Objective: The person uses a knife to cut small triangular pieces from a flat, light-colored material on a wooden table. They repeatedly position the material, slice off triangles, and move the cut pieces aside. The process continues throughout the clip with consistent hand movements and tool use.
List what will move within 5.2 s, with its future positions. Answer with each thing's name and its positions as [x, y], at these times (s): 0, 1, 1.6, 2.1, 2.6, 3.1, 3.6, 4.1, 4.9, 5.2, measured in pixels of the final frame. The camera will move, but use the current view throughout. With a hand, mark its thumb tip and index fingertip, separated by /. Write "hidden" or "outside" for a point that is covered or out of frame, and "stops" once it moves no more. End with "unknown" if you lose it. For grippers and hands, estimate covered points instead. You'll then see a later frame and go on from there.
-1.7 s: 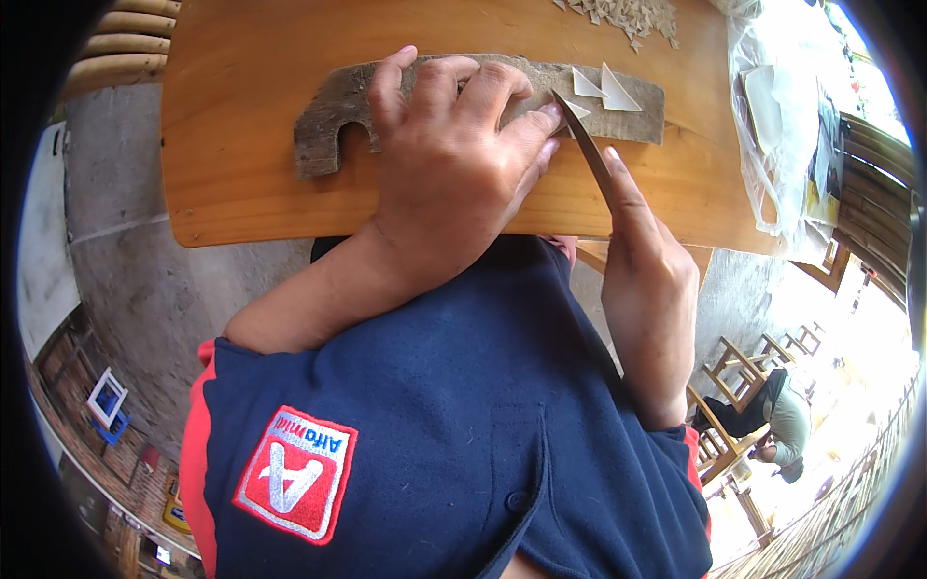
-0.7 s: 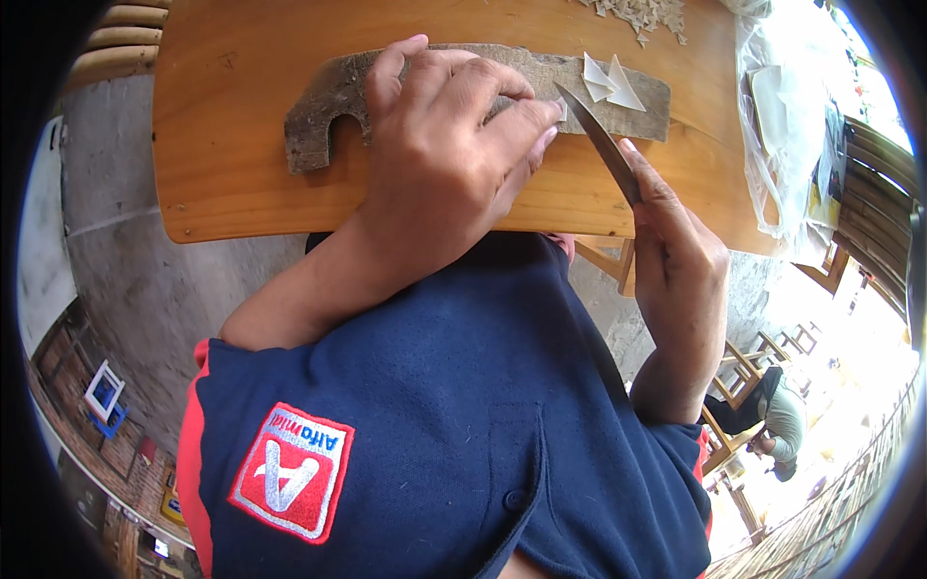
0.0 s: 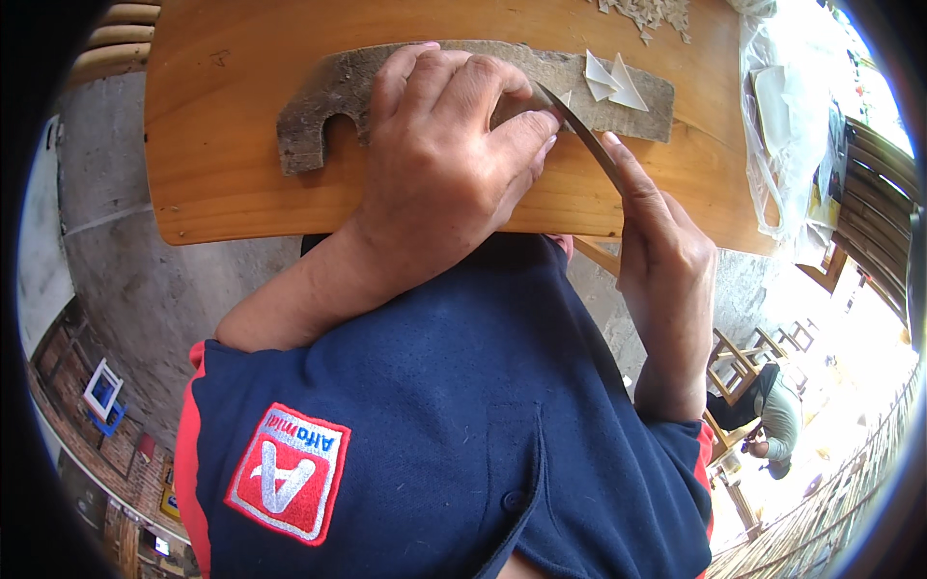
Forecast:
dark-bladed knife: [603, 158] [607, 186] [618, 170] [622, 152] [618, 154] [618, 175] [619, 172] [620, 169] [597, 160] [605, 174]
left hand: [531, 138]/[543, 122] [526, 127]/[539, 113] [524, 131]/[545, 114] [524, 134]/[542, 114] [528, 130]/[539, 116] [523, 110]/[531, 96] [535, 142]/[550, 120] [512, 118]/[525, 96] [516, 133]/[533, 109] [519, 128]/[533, 105]
right hand: [627, 219]/[606, 137] [637, 239]/[623, 179] [645, 215]/[622, 152] [668, 204]/[628, 138] [661, 197]/[629, 142] [645, 218]/[627, 165] [647, 217]/[627, 163] [651, 215]/[631, 157] [630, 217]/[602, 150] [635, 226]/[617, 162]

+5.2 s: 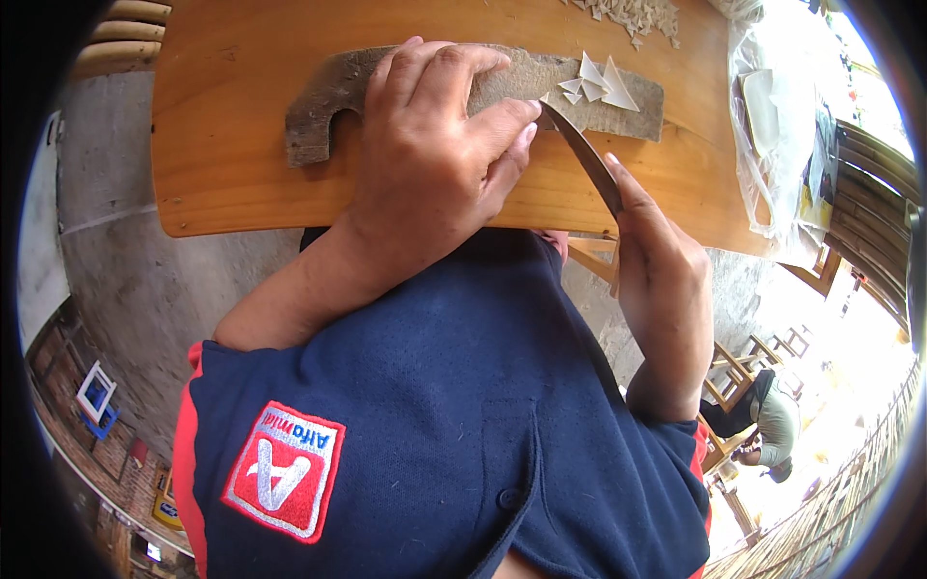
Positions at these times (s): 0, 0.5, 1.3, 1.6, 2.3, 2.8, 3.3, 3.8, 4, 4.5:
dark-bladed knife: [598, 174] [626, 179] [633, 170] [610, 179] [603, 181] [608, 177] [613, 186] [609, 182] [618, 179] [593, 165]
left hand: [515, 128]/[529, 106] [548, 131]/[565, 95] [540, 133]/[562, 98] [540, 133]/[560, 97] [539, 137]/[562, 105] [540, 136]/[563, 104] [540, 131]/[560, 101] [544, 108]/[561, 63] [539, 112]/[561, 71] [526, 111]/[547, 82]
right hand: [628, 224]/[610, 162] [640, 221]/[637, 163] [643, 214]/[640, 155] [622, 233]/[623, 170] [617, 236]/[616, 168] [612, 233]/[623, 160] [625, 240]/[629, 166] [625, 232]/[619, 167] [629, 227]/[630, 161] [611, 218]/[603, 147]

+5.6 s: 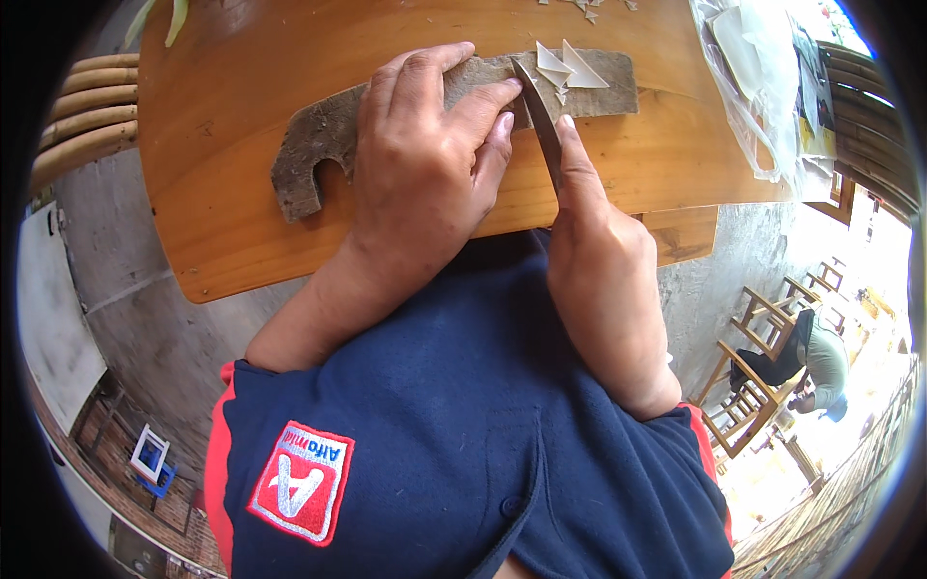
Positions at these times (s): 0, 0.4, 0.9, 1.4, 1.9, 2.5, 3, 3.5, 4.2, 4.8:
dark-bladed knife: [550, 146] [590, 172] [587, 157] [604, 128] [596, 125] [595, 155] [601, 148] [602, 149] [585, 145] [588, 154]
right hand: [566, 227]/[573, 124] [610, 228]/[600, 155] [617, 204]/[592, 137] [656, 166]/[610, 114] [649, 170]/[597, 111] [634, 200]/[604, 145] [640, 188]/[610, 133] [631, 188]/[607, 132] [625, 194]/[595, 139] [620, 199]/[596, 141]

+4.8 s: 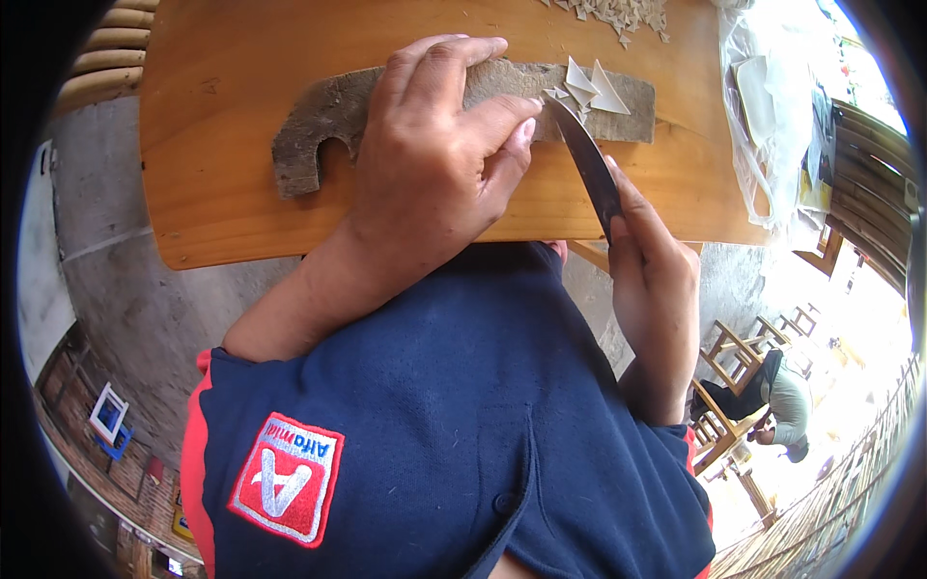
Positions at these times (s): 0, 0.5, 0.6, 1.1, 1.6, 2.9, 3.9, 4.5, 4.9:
dark-bladed knife: [595, 177] [582, 165] [596, 159] [658, 186] [575, 167] [628, 163] [576, 164] [565, 149] [591, 183]
pale medium triangular piece: [578, 77] [578, 77] [578, 77] [570, 83] [516, 57] [545, 98] [539, 105] stops
left hand: [509, 123]/[530, 95] [492, 98]/[518, 44] [508, 95]/[532, 47] [562, 72]/[575, 32] [496, 50]/[509, 1] [519, 80]/[506, 9] [505, 147]/[539, 106] [500, 143]/[539, 103] [501, 147]/[531, 109]
right hand: [619, 225]/[606, 165] [610, 212]/[592, 155] [621, 203]/[606, 146] [658, 225]/[664, 181] [603, 200]/[595, 153] [643, 195]/[641, 145] [588, 227]/[594, 130] [585, 234]/[585, 131] [612, 244]/[610, 158]

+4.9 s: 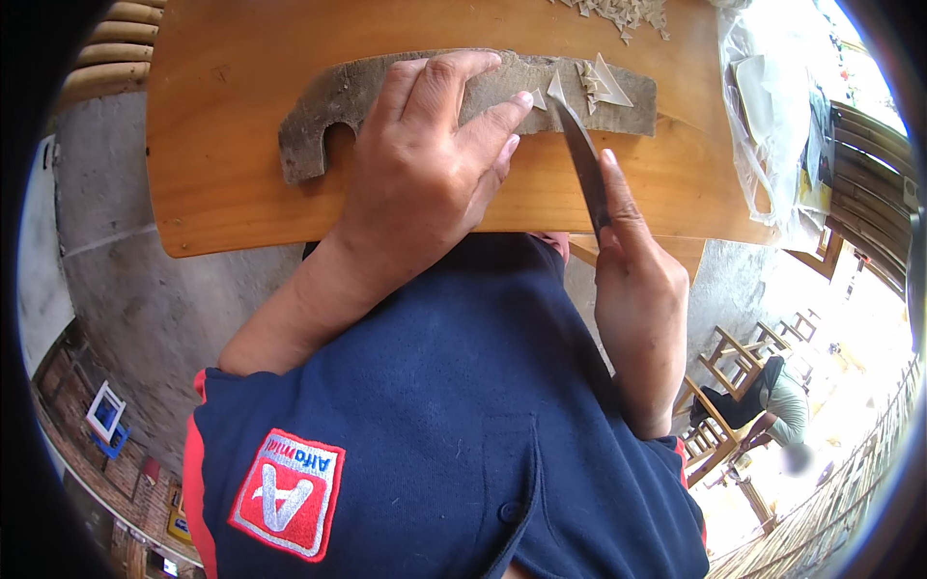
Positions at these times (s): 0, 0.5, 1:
dark-bladed knife: [588, 175] [579, 194] [592, 171]
right hand: [611, 237]/[607, 148] [610, 264]/[602, 171] [610, 234]/[608, 154]

